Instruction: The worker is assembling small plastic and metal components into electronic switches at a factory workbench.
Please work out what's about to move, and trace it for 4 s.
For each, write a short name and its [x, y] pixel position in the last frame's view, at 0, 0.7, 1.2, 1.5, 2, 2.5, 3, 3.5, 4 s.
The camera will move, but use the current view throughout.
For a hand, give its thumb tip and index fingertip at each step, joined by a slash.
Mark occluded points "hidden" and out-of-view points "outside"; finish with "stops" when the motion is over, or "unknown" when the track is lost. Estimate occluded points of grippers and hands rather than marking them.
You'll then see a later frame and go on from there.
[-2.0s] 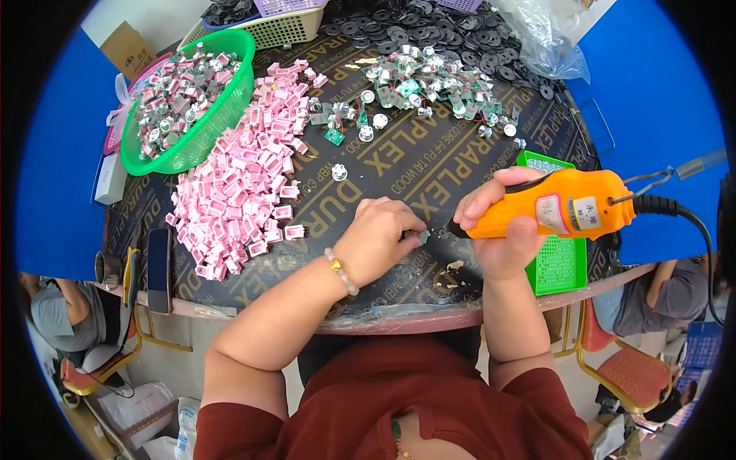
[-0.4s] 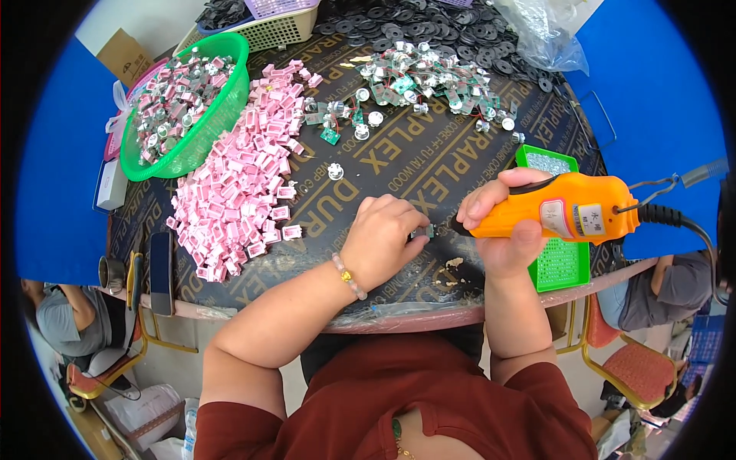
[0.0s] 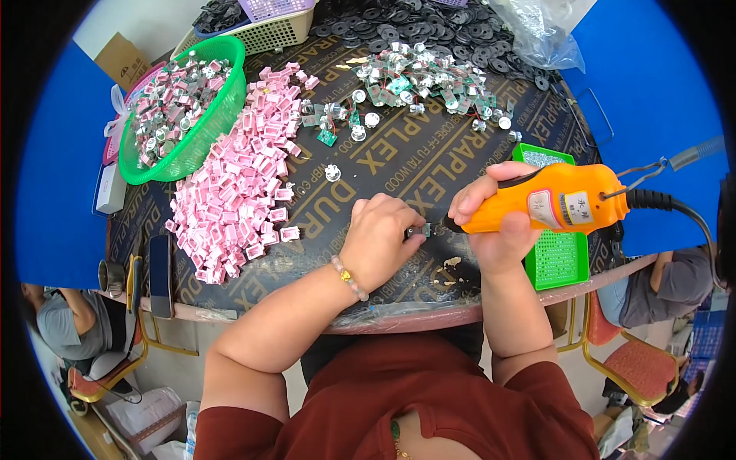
orange electric screwdriver: [541, 201] [534, 196] [520, 180] [627, 197] [628, 208] [648, 249] [528, 214] [503, 208] [610, 243]
small green circuit board with LED: [423, 230] [422, 231] [426, 230] [418, 230] [420, 229] [422, 233] [422, 231] [360, 169] [273, 89]
left hand: [417, 240]/[419, 226] [418, 240]/[417, 228] [420, 239]/[418, 223] [417, 239]/[417, 223] [417, 242]/[420, 217] [415, 240]/[419, 227] [418, 241]/[419, 228] [425, 240]/[419, 229] [265, 120]/[247, 103]
right hand: [514, 218]/[496, 163] [486, 209]/[483, 166] [470, 199]/[458, 164] [604, 190]/[595, 162] [615, 194]/[612, 186] [653, 259]/[636, 203] [490, 238]/[471, 181] [455, 231]/[453, 190] [612, 264]/[584, 192]

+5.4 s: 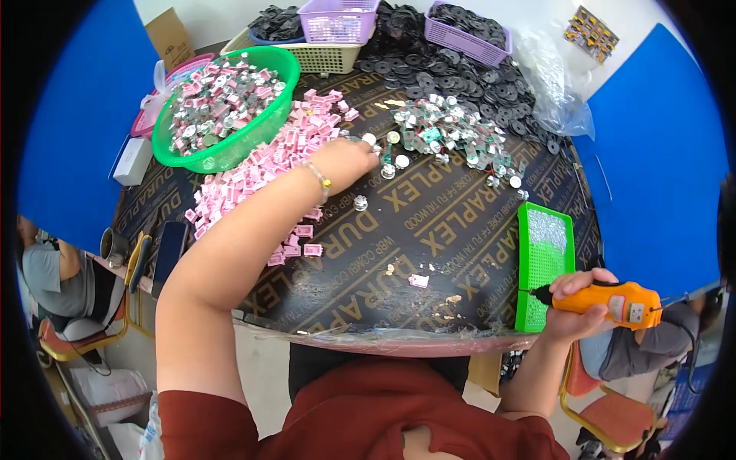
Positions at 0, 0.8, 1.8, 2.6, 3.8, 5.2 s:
orange electric screwdriver: [601, 304] [614, 264] [573, 274] [533, 259] [520, 261] [607, 288]
small green circuit board with LED: hidden [410, 236] [418, 277] [414, 277] [419, 275] [424, 275]
left hand: [359, 167]/[365, 165] [404, 246]/[411, 226] [406, 283]/[414, 276] [413, 284]/[417, 270] [415, 284]/[417, 272] [419, 288]/[427, 267]
right hand: [606, 312]/[600, 267] [609, 252]/[605, 243] [564, 293]/[544, 240] [510, 274]/[497, 223] [492, 276]/[480, 234] [598, 280]/[595, 267]

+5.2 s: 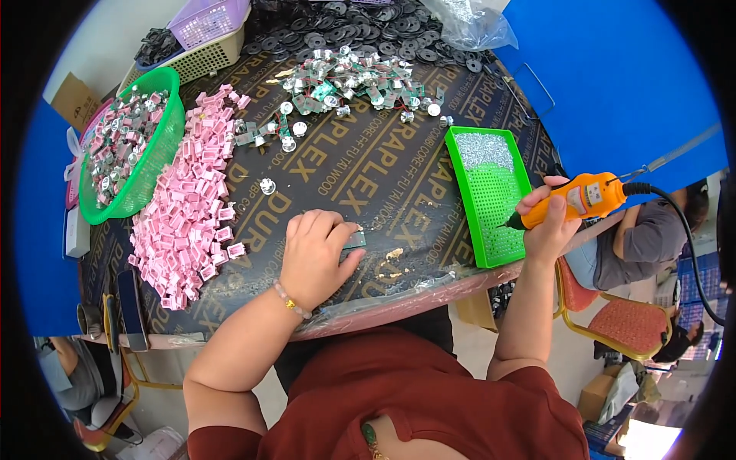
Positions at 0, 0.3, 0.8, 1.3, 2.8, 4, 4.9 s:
orange electric screwdriver: [572, 201] [587, 212] [448, 205] [428, 207] [545, 221] [572, 194] [579, 208]
small green circuit board with LED: [244, 139] [244, 139] [244, 139] [244, 139] [244, 139] [264, 143] [357, 231]
left hand: [356, 254]/[355, 230] [355, 252]/[354, 231] [354, 249]/[352, 234] [356, 249]/[352, 235] [229, 141]/[231, 142] [287, 158]/[282, 148] [353, 243]/[353, 234]
right hand: [557, 194]/[551, 180] [584, 208]/[570, 181] [416, 238]/[391, 180] [397, 234]/[378, 185] [549, 239]/[523, 182] [562, 194]/[552, 168] [577, 211]/[559, 171]

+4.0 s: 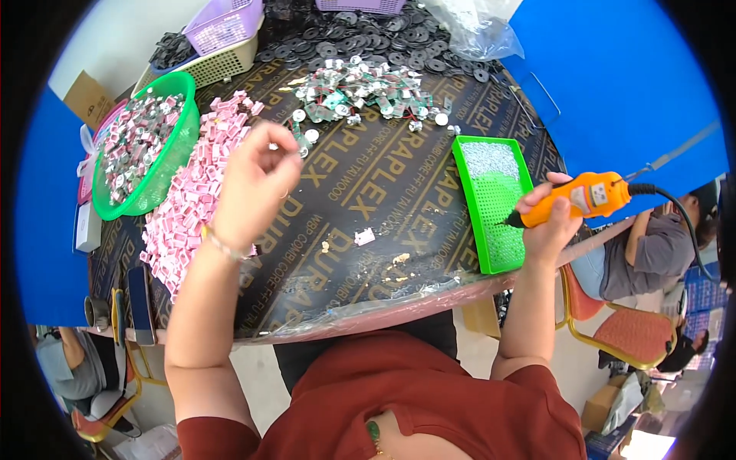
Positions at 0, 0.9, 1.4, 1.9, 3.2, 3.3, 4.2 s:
orange electric screwdriver: [573, 200] [579, 213] [467, 184] [459, 193] [444, 181] [453, 181] [559, 194]
small green circuit board with LED: [276, 149] [364, 236] stops
left hand: [297, 164]/[293, 154] [360, 247]/[360, 238] [364, 248]/[364, 238] [363, 249]/[364, 233] [366, 248]/[363, 234] [365, 248]/[362, 234] [363, 248]/[362, 228]
right hand: [563, 200]/[554, 175] [576, 216]/[560, 178] [431, 212]/[417, 156] [437, 217]/[418, 163] [404, 204]/[391, 172] [429, 206]/[407, 168] [543, 191]/[538, 173]

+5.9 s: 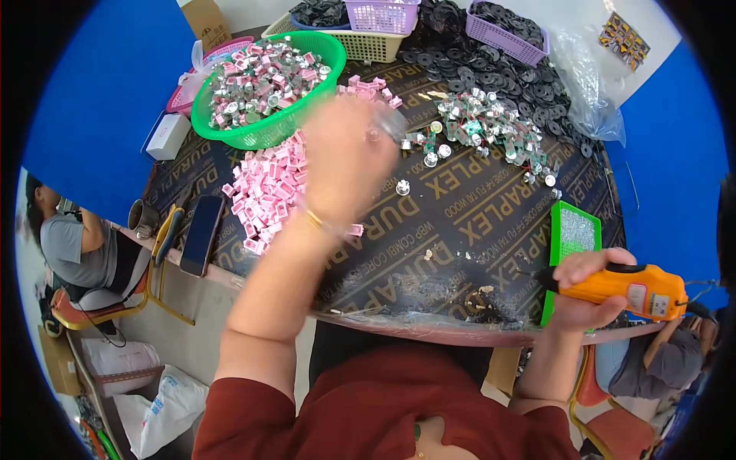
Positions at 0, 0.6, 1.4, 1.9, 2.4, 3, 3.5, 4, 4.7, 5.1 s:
orange electric screwdriver: [621, 289] [616, 300] [614, 296] [619, 306] [639, 296] [627, 287] [642, 304] [584, 232] [586, 264] [587, 260]
small green circuit board with LED: [396, 126] [396, 126] [396, 126] [396, 126] [499, 321] [461, 229] [462, 253] [468, 253] stops
pink plastic housing: hidden hidden [423, 130] [474, 255] [471, 253] [471, 253] [466, 255] hidden hidden hidden
left hand: [381, 149]/[383, 128] [382, 116]/[386, 113] [423, 139]/[418, 133] [473, 252]/[473, 246] [492, 313]/[506, 308] [476, 250]/[478, 237] [463, 260]/[472, 248] [470, 262]/[473, 245] [474, 260]/[476, 254] [473, 259]/[478, 242]
right hand: [621, 307]/[610, 243] [617, 313]/[612, 265] [615, 309]/[609, 264] [617, 317]/[612, 276] [635, 291]/[633, 265] [616, 278]/[616, 261] [645, 317]/[638, 266] [565, 238]/[552, 202] [588, 289]/[568, 232] [591, 284]/[570, 228]

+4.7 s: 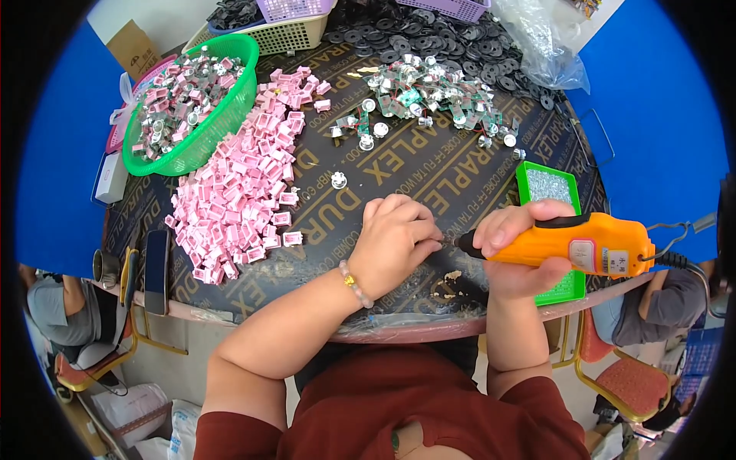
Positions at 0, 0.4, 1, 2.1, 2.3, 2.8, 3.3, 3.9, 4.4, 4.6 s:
orange electric screwdriver: [563, 244] [564, 238] [558, 225] [554, 218] [554, 219] [548, 212] [542, 205] [619, 242] [610, 228] [611, 228]
left hand: [433, 248]/[434, 241] [432, 246]/[434, 226] [424, 250]/[428, 233] [426, 248]/[430, 231] [426, 248]/[430, 232] [427, 247]/[431, 231] [427, 248]/[431, 232] [426, 249]/[430, 235] [433, 262]/[438, 241] [432, 261]/[436, 241]
right hand: [570, 276]/[536, 206] [573, 269]/[538, 200] [556, 247]/[527, 186] [543, 235]/[519, 180] [543, 236]/[519, 180] unknown

